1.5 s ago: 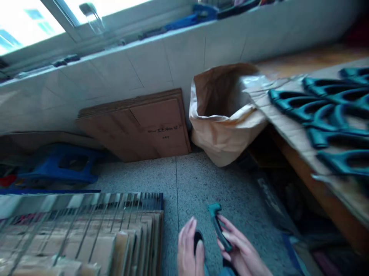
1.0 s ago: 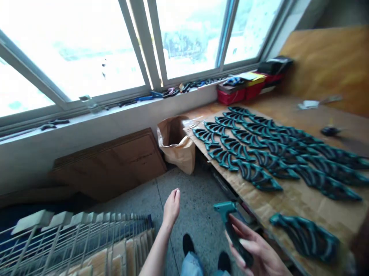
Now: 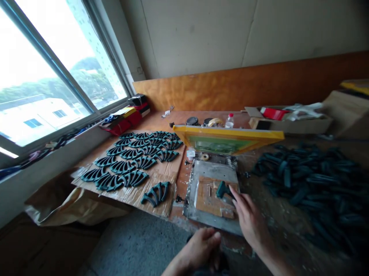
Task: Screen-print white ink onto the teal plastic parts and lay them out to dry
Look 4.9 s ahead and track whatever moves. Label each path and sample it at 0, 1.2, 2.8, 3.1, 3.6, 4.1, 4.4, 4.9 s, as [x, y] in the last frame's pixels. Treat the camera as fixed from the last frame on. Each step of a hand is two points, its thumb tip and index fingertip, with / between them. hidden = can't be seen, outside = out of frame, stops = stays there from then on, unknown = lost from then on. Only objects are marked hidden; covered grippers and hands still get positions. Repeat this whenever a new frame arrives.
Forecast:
yellow-edged printing screen: [222, 141] [217, 180] [225, 156] [223, 143] stops
teal plastic handle: [227, 192] hidden [221, 191] [219, 189] [171, 197] [153, 196] [145, 195] [144, 194]
left hand: [219, 227]/[219, 242] [179, 160]/[185, 165] [176, 143]/[184, 147] [183, 149]/[188, 152] [171, 192]/[172, 202] unknown
right hand: [235, 205]/[228, 189] [243, 181]/[240, 183] [236, 167]/[237, 169] [224, 191]/[228, 193] [183, 199]/[182, 198] [176, 201]/[174, 205] [186, 201]/[186, 204] [199, 201]/[197, 203]

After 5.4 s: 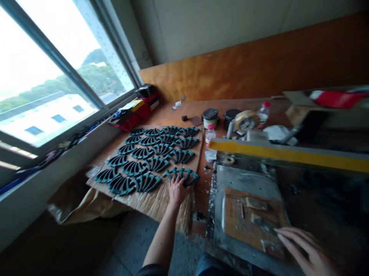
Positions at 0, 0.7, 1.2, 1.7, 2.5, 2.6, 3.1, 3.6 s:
yellow-edged printing screen: [288, 156] [288, 156] [288, 156] [288, 156] [288, 156] [288, 156] [258, 226] [247, 217]
ink squeegee: [257, 144] [257, 144] [257, 144] [257, 144] [257, 144] [257, 144] [257, 144] [267, 231]
left hand: [188, 188]/[184, 180] [272, 215]/[271, 203] outside [361, 263]/outside [214, 177]/[208, 168] [204, 158]/[204, 151] [211, 209]/[205, 195] [207, 208]/[205, 198]
right hand: [290, 244]/[284, 236] outside outside outside [259, 216]/[246, 212] [262, 217]/[247, 210] [283, 191]/[279, 174] [270, 224]/[265, 230]

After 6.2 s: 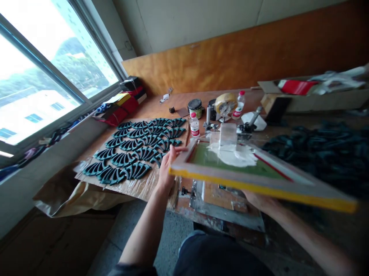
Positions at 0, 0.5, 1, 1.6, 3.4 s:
yellow-edged printing screen: [236, 167] [221, 186] [220, 184] [231, 176] [224, 185]
ink squeegee: [228, 136] [218, 165] [228, 189] [231, 145] [231, 145]
left hand: [175, 148]/[187, 154] [190, 185]/[189, 177] [191, 185]/[189, 179] [177, 156]/[188, 159] [182, 168]/[189, 170]

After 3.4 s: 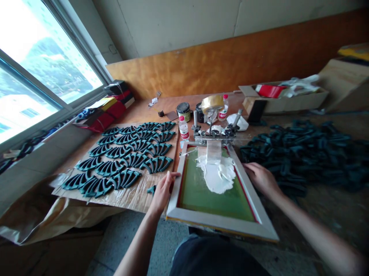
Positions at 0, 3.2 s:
left hand: [171, 173]/[178, 174] [165, 167]/[175, 167]

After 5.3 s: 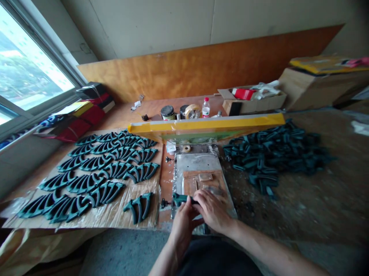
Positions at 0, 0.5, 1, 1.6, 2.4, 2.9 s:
yellow-edged printing screen: [203, 129] [203, 129] [203, 129] [203, 129] [198, 188] [199, 187]
ink squeegee: hidden hidden hidden hidden [192, 166] [203, 192]
teal plastic handle: [186, 200] [121, 215] [118, 217] stops
teal plastic handle: hidden [237, 165] [205, 182] [202, 184] hidden hidden
left hand: [188, 195]/[196, 203] [127, 215]/[130, 222] [145, 178]/[146, 183] [137, 138]/[150, 141] [170, 192]/[166, 184] [169, 192]/[167, 186]
right hand: [200, 195]/[198, 196] [238, 167]/[237, 164] [197, 189]/[200, 186] [196, 195]/[196, 177] [201, 169]/[199, 167] [211, 189]/[204, 193]

